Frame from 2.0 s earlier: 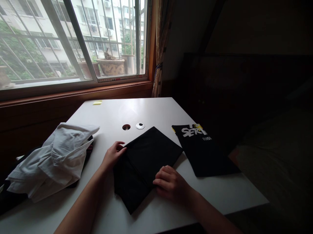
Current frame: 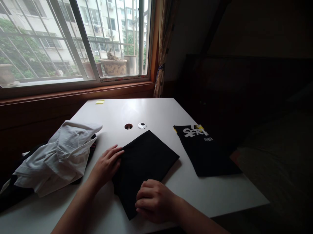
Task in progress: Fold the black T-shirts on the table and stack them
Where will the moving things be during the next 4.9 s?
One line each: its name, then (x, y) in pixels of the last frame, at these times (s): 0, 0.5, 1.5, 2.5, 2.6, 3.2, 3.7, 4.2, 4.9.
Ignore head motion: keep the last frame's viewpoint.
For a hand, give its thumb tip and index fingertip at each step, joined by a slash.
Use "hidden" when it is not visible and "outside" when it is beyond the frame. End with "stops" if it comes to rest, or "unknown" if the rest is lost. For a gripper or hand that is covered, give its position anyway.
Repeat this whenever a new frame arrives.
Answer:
plain black folded T-shirt: (142, 166) (142, 166) (150, 157) (143, 151) (143, 150) (143, 149) (143, 150) stops
left hand: (120, 160)/(125, 153) (124, 169)/(133, 163) (133, 181)/(140, 179) (131, 175)/(135, 168) (129, 175)/(135, 167) (127, 171)/(132, 170) (127, 175)/(128, 178) (127, 177)/(126, 179) (123, 177)/(122, 183)
right hand: (138, 212)/(139, 208) (151, 181)/(151, 182) (166, 171)/(162, 154) (165, 170)/(160, 162) (165, 168)/(160, 161) (164, 171)/(161, 167) (167, 170)/(163, 172) (168, 174)/(166, 175) (175, 177)/(171, 178)

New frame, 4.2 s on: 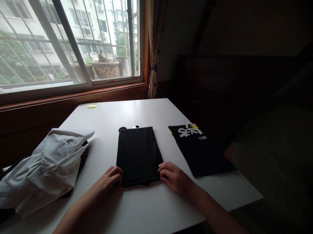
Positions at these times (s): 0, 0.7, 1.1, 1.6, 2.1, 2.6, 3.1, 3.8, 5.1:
plain black folded T-shirt: (138, 155) (138, 156) (139, 157) (139, 157) (139, 158) (139, 157) (139, 159) (139, 161) (140, 164)
left hand: (121, 184)/(120, 188) (116, 186)/(115, 192) (117, 188)/(121, 181) (111, 186)/(115, 186) (117, 179)/(116, 177) (118, 178)/(119, 165) (117, 177)/(121, 168) (116, 185)/(119, 185) (133, 168)/(132, 154)
right hand: (163, 178)/(161, 179) (171, 180)/(167, 182) (171, 182)/(164, 174) (170, 177)/(166, 176) (167, 170)/(168, 172) (164, 171)/(162, 163) (165, 168)/(163, 162) (165, 173)/(163, 169) (147, 164)/(148, 150)

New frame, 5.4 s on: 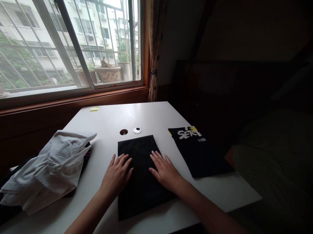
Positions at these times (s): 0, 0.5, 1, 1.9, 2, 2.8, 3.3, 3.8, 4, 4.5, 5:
left hand: (132, 169)/(133, 159) (131, 155)/(129, 145) (123, 152)/(120, 144) (121, 152)/(121, 144) (119, 152)/(119, 144) (120, 153)/(118, 146) (121, 153)/(117, 146) (121, 153)/(117, 146) (120, 153)/(117, 145) (120, 153)/(118, 144) (121, 153)/(122, 147)
right hand: (150, 169)/(149, 156) (143, 147)/(146, 138) (152, 143)/(155, 136) (150, 143)/(152, 136) (152, 143)/(153, 136) (157, 148)/(156, 141) stops

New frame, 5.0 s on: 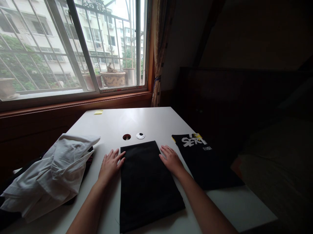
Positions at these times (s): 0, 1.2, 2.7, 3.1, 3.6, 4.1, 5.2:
plain black folded T-shirt: (147, 182) (146, 184) (144, 185) (150, 187) (162, 189) (178, 180) (203, 168)
left hand: (123, 159)/(125, 152) (121, 158)/(120, 150) (119, 153)/(116, 146) (124, 155)/(121, 149) (133, 155)/(131, 149) (149, 147)/(147, 141) (187, 159)/(179, 144)
right hand: (161, 155)/(159, 148) (159, 158)/(158, 150) (155, 166)/(159, 165) (163, 165)/(164, 164) (177, 169)/(173, 163) (196, 163)/(192, 156) (218, 164)/(217, 155)

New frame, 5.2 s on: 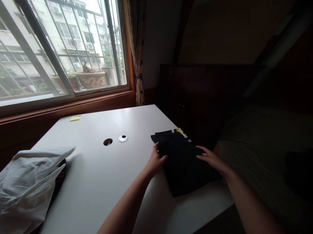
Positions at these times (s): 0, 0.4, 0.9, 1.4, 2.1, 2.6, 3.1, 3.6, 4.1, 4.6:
plain black folded T-shirt: (183, 161) (185, 163) (186, 153) (186, 153) (185, 154) (187, 157) (187, 156) stops
left hand: (167, 156)/(159, 142) (167, 154)/(161, 142) (168, 144)/(162, 133) (177, 162)/(175, 152) (181, 177)/(184, 168) (155, 174)/(160, 167) (146, 175)/(151, 173) (146, 177)/(151, 175) stops
right hand: (196, 155)/(196, 146) (199, 153)/(196, 145) (200, 144)/(198, 138) (201, 151)/(200, 146) (207, 155)/(206, 151) (173, 149)/(172, 141) (158, 139)/(158, 135) (171, 132)/(170, 132) (171, 129)/(170, 130) (152, 139)/(151, 135)

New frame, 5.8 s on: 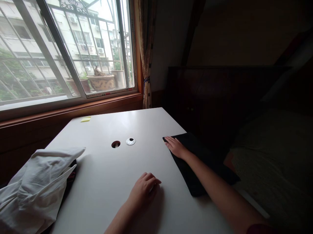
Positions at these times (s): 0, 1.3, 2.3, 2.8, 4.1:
right hand: (166, 143)/(164, 138) (194, 135)/(191, 133) (195, 143)/(187, 142) (214, 146)/(210, 143) unknown

